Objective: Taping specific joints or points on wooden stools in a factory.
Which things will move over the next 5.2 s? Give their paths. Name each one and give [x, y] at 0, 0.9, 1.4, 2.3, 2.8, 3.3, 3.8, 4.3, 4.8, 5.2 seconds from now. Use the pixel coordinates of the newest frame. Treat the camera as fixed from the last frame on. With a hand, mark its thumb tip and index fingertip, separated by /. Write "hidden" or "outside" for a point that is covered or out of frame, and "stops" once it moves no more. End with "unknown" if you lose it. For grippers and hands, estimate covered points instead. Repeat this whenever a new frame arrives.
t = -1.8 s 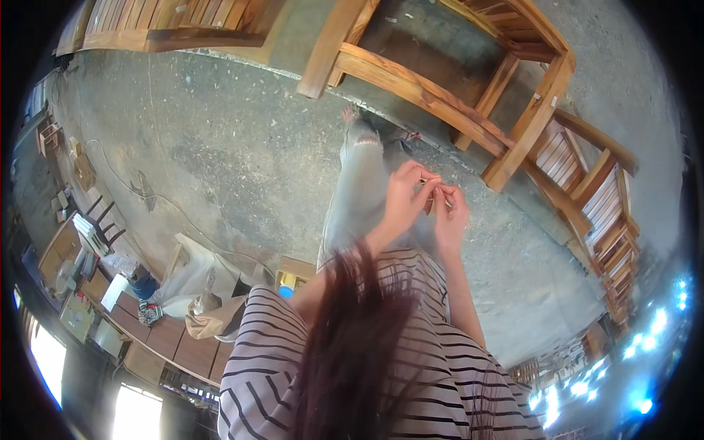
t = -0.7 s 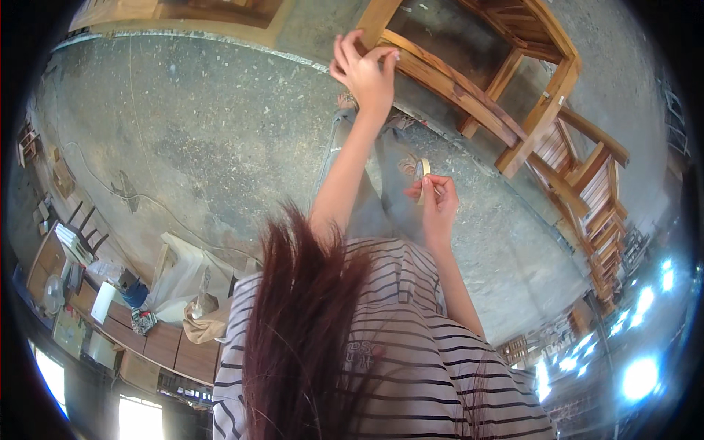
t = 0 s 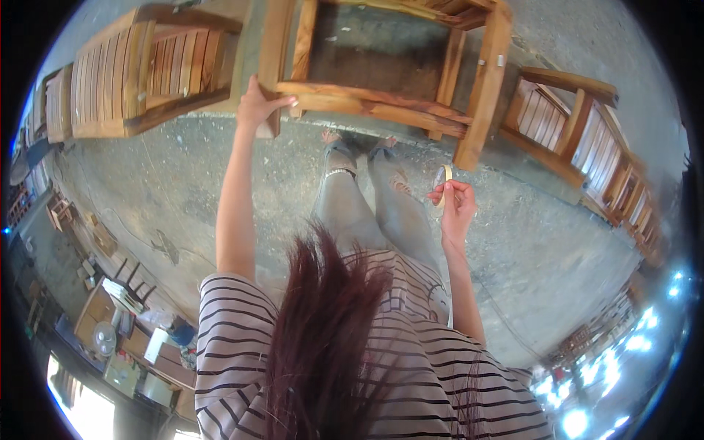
roll of masking tape: [442, 185] hidden hidden hidden hidden [527, 162] [539, 187] [516, 210] [502, 195] [509, 209]
slatted wooden stool: [380, 60] [384, 59] [383, 48] outside [404, 56] [415, 54] stops
left hand: [294, 100]/[257, 75] [291, 109]/[261, 90] outside/[273, 17] outside [229, 59]/[235, 68] [552, 118]/[554, 89] [538, 76]/[540, 48] [512, 219]/[520, 204] [496, 206]/[501, 204] [462, 119]/[462, 122]
right hand: [447, 185]/[446, 184] [495, 75]/[498, 85] [507, 75]/[501, 82] [544, 104]/[538, 96] [511, 150]/[511, 144] [538, 168]/[540, 164] [549, 200]/[554, 190] [509, 223]/[521, 207] [498, 212]/[497, 208] [505, 225]/[506, 223]

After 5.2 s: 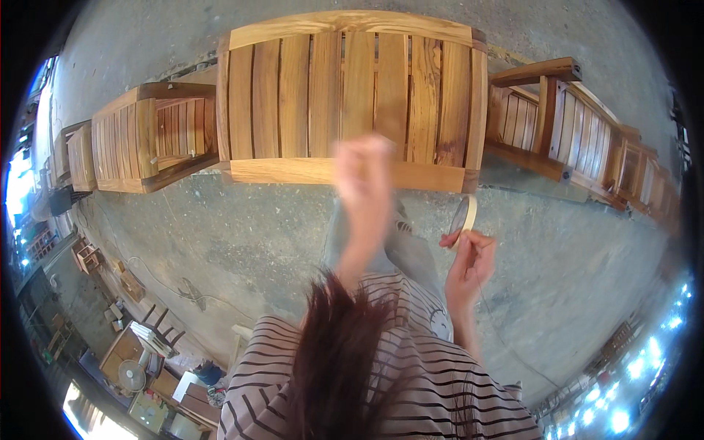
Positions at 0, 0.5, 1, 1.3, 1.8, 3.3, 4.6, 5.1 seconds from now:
roll of masking tape: [464, 220] [491, 201] [511, 194] [481, 183] [409, 213] [459, 232] [471, 233] [470, 225]
small piece of masking tape: [380, 143] hidden hidden hidden [314, 100] stops
left hand: [382, 145]/[384, 148] [309, 99]/[299, 95] [307, 98]/[262, 53] [311, 94]/[265, 45] [404, 226]/[402, 202] [425, 82]/[419, 76] [430, 102]/[420, 70] [453, 135]/[433, 102]
right hand: [462, 237]/[463, 235] [484, 225]/[481, 222] [504, 220]/[507, 210] [478, 208]/[483, 184] [410, 221]/[410, 204] [465, 230]/[462, 229] [476, 237]/[476, 228] [473, 230]/[475, 217]

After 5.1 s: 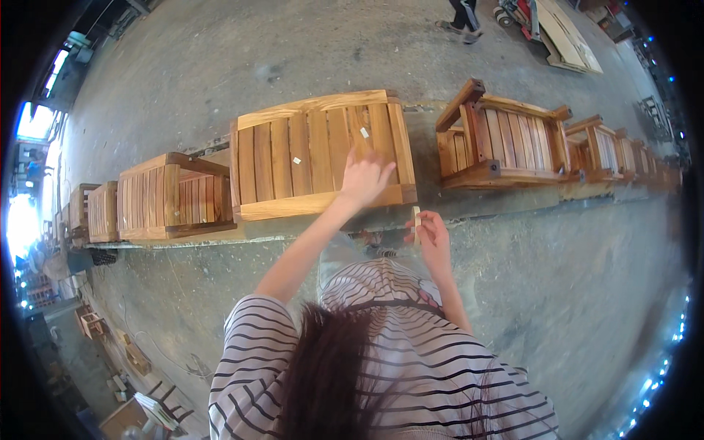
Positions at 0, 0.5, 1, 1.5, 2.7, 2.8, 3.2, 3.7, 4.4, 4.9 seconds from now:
roll of masking tape: [416, 223] [382, 213] [328, 167] [352, 143] [374, 88] [372, 107] hidden hidden hidden hidden
small piece of masking tape: hidden hidden [309, 169] [318, 107] [317, 145] [316, 157] stops
left hand: [389, 166]/[374, 150] [380, 222]/[379, 212] [305, 171]/[304, 169] [315, 108]/[312, 107] [322, 163]/[319, 139] [319, 191]/[306, 144] [315, 250]/[306, 196] [313, 243]/[307, 197] [314, 243]/[305, 199] [318, 232]/[309, 198]
right hand: [419, 226]/[417, 216] [385, 227]/[382, 206] [329, 185]/[331, 186] [351, 151]/[352, 149] [378, 91]/[377, 91] [372, 110]/[374, 110] [374, 130]/[375, 131] [373, 131]/[373, 131] [373, 131]/[374, 132] [374, 129]/[379, 128]

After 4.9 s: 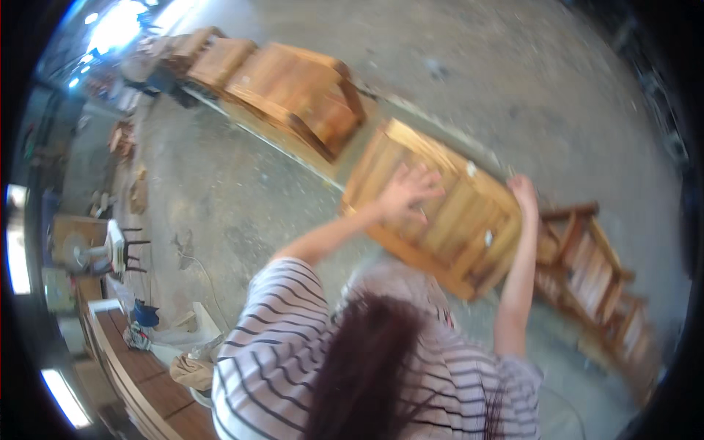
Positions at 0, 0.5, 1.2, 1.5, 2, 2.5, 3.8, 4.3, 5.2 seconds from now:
roll of masking tape: hidden hidden hidden hidden hidden hidden [468, 194] [499, 209] [544, 145]
slatted wooden stool: [435, 209] [435, 209] [435, 209] [435, 209] [435, 209] [424, 217] [436, 195] [436, 195] [458, 152]
left hand: [423, 220]/[442, 190] [416, 218]/[436, 189] [460, 225]/[500, 194] [461, 214]/[499, 189] [465, 210]/[489, 183] [458, 191]/[457, 176] [458, 210]/[462, 202] [362, 149]/[352, 135] [397, 158]/[393, 132]
right hand: [509, 180]/[511, 182] [502, 183]/[501, 183] [568, 395]/[568, 393] [566, 396]/[566, 394] [577, 342]/[577, 340] [508, 196]/[507, 196] [460, 214]/[464, 205] [488, 218]/[489, 216] [542, 148]/[544, 146]

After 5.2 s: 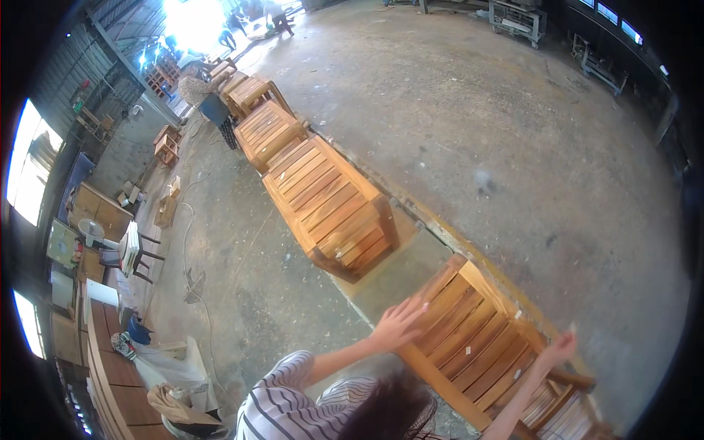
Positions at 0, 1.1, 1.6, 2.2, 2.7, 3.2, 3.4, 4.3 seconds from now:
slatted wooden stool: [479, 346] [493, 320] [482, 324] [483, 327] [482, 327] [483, 330] [480, 331] [500, 332]
small piece of masking tape: hidden [439, 296] [444, 307] [456, 324] hidden hidden hidden hidden
left hand: [419, 333]/[424, 306] [432, 298]/[436, 280] [431, 322]/[443, 306] [453, 334]/[454, 323] [491, 373]/[492, 365] [493, 369]/[491, 365] [491, 375]/[490, 368] [508, 393]/[521, 365]
right hand: [567, 335]/[571, 331] [592, 368]/[585, 359] [597, 357]/[591, 346] [595, 356]/[586, 350] [595, 352]/[587, 347] [592, 357]/[585, 351] [591, 354]/[586, 348] [558, 395]/[556, 386]

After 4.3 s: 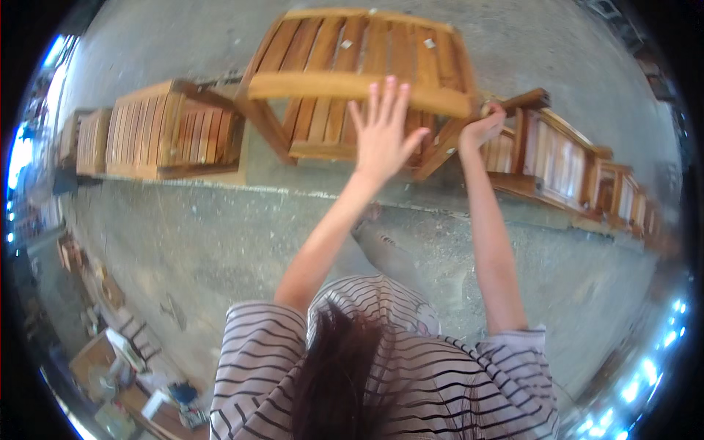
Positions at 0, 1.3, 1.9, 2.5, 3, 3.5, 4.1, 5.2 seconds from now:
roll of masking tape: hidden [482, 306] [557, 288] [587, 228] [592, 229] [589, 219] [585, 217] [600, 162]
slatted wooden stool: [361, 88] [378, 132] stops
small piece of masking tape: hidden hidden hidden hidden [579, 175] [582, 184] [591, 195] [612, 135]
left hand: [423, 131]/[404, 89] [484, 301]/[485, 297] [561, 284]/[561, 282] [587, 224]/[587, 224] [580, 177]/[579, 174] [583, 187]/[582, 183] [586, 218]/[594, 195] [609, 158]/[608, 132]
right hand: [497, 111]/[487, 104] [484, 310]/[496, 296] [555, 290]/[552, 289] [585, 234]/[584, 233] [592, 228]/[591, 231] [589, 221]/[590, 222] [583, 217]/[583, 216] [602, 160]/[599, 155]

